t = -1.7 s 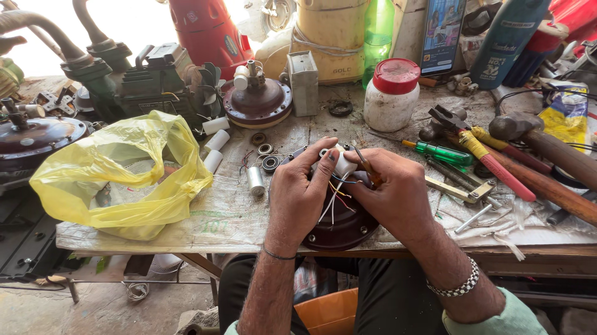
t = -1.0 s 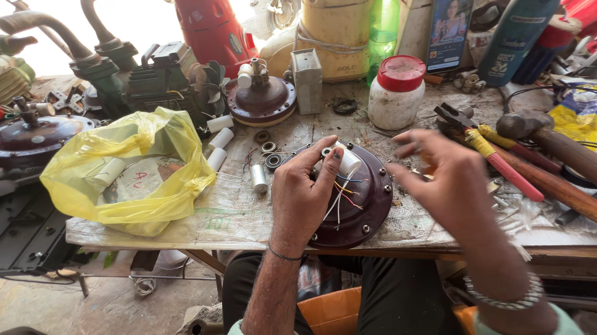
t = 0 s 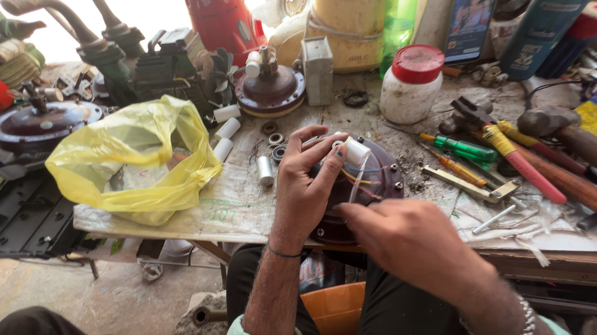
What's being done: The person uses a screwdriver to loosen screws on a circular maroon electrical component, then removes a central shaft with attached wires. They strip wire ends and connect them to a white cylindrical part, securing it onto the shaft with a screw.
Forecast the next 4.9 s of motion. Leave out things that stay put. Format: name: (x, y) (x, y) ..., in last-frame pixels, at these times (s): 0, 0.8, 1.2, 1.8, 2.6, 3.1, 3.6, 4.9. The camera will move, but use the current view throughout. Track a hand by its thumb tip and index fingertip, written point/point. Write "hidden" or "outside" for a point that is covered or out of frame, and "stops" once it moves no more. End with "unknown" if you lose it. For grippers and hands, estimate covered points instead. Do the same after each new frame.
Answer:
white cylindrical capacitor: (354, 151) (359, 149) hidden hidden hidden hidden hidden (341, 141)
bunch of thin colored wires: (358, 183) (381, 174) (378, 174) (378, 172) (371, 175) (371, 178) stops
left hand: (340, 148)/(345, 134) (366, 165)/(367, 157) (375, 168)/(387, 157) (382, 174)/(383, 150) (377, 182)/(383, 148) (376, 179)/(378, 153) (377, 184)/(379, 154) (372, 180)/(374, 153)
right hand: (360, 233)/(343, 211) (428, 185)/(429, 171) (401, 164)/(400, 152) (393, 171)/(394, 161) (393, 176)/(387, 178) (391, 174)/(394, 158) (386, 174)/(389, 177) (394, 177)/(397, 163)

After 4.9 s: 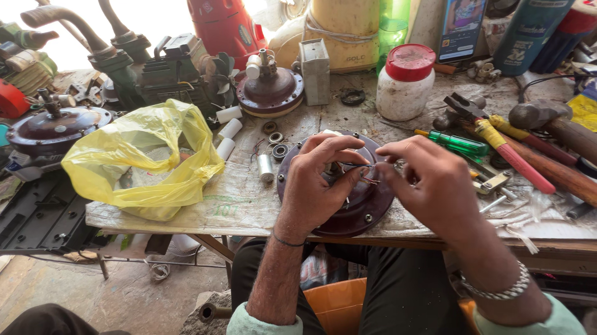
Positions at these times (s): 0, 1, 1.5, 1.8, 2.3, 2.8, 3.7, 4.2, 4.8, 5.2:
left hand: (362, 170)/(362, 144) (361, 169)/(361, 142) (361, 172)/(360, 147) (363, 173)/(361, 146) (360, 175)/(360, 150) (359, 171)/(358, 147) (361, 174)/(360, 148) (364, 177)/(356, 142) (362, 177)/(360, 162) (361, 180)/(361, 169)
right hand: (384, 167)/(386, 154) (375, 164)/(380, 153) (379, 167)/(374, 171) (383, 162)/(385, 151) (377, 167)/(379, 166) (374, 165)/(381, 158) (375, 164)/(382, 152) (383, 161)/(376, 175) (378, 168)/(378, 161) (381, 158)/(372, 166)

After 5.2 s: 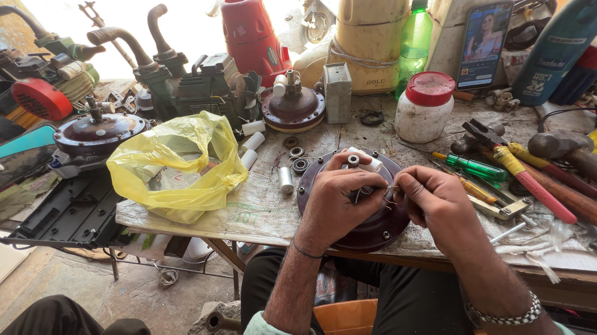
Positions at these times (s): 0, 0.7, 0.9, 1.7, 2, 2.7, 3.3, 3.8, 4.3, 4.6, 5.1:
bunch of thin colored wires: (388, 194) (386, 192) (387, 194) (386, 192) (385, 194) (387, 192) (380, 190) (378, 189) (366, 189) (372, 187) (365, 184)
left hand: (383, 195)/(383, 185) (381, 195)/(383, 182) (381, 196)/(383, 184) (381, 194)/(382, 184) (379, 195)/(381, 185) (380, 197)/(380, 185) (380, 193)/(385, 165) (379, 191)/(381, 164) (354, 170)/(358, 148) (371, 203)/(373, 188) (360, 178)/(356, 171)
right hand: (402, 176)/(393, 183) (395, 189)/(398, 183) (399, 185)/(396, 187) (404, 189)/(393, 177) (400, 193)/(394, 181) (402, 178)/(404, 172) (393, 194)/(392, 192) (394, 184)/(389, 174) (385, 202)/(387, 192) (387, 188)/(393, 184) (371, 215)/(369, 202)

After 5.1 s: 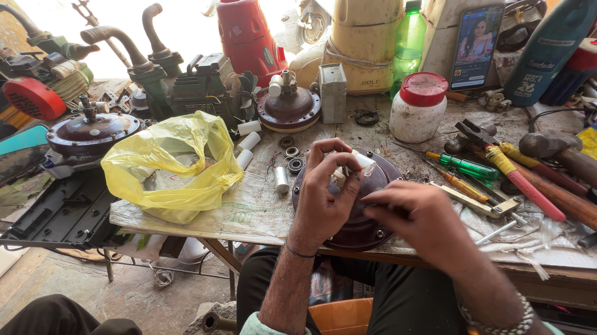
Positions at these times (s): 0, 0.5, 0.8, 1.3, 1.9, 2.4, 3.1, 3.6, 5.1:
white cylindrical capacitor: (362, 161) (361, 161) (359, 160) (364, 163) (360, 164) (357, 162) (357, 162) (353, 159) (345, 160)
bunch of thin colored wires: (364, 182) (363, 189) (366, 188) (373, 190) (369, 187) (359, 179) (372, 177) (382, 183) (384, 166)
left hand: (359, 176)/(356, 169) (360, 176)/(357, 168) (360, 176)/(356, 168) (363, 178)/(363, 172) (346, 176)/(347, 169) (347, 175)/(347, 169) (353, 179)/(354, 169) (368, 186)/(370, 173) (377, 188)/(388, 169)
right hand: (370, 213)/(368, 200) (369, 205)/(360, 181) (380, 204)/(368, 184) (396, 209)/(381, 196) (374, 185)/(386, 185) (363, 180)/(361, 162) (406, 145)/(401, 145) (411, 196)/(415, 183) (399, 191)/(396, 179)

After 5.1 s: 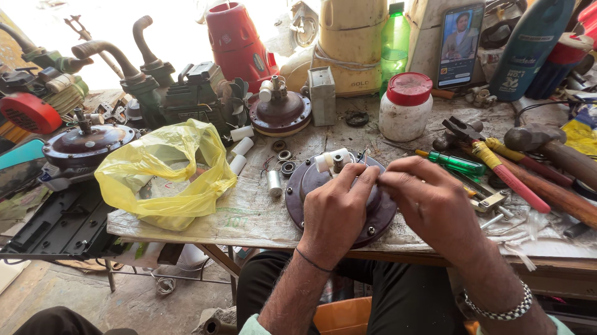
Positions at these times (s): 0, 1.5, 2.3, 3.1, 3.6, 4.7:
left hand: (365, 186)/(374, 167) (364, 189)/(370, 177) (365, 191)/(366, 181) stops
right hand: (386, 188)/(382, 177) (383, 182)/(375, 186) (381, 187)/(382, 180) (390, 176)/(388, 172) (379, 194)/(378, 183) (377, 191)/(376, 187)

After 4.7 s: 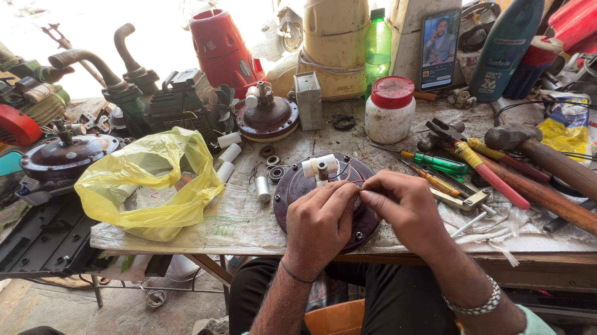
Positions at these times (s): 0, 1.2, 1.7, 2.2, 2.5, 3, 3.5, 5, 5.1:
right hand: (366, 194)/(364, 191) (369, 184)/(364, 199) (366, 200)/(365, 186) (371, 185)/(364, 198) (364, 194)/(368, 184) (365, 186)/(359, 196) (371, 201)/(365, 190) (373, 182)/(368, 185) (372, 185)/(373, 176)

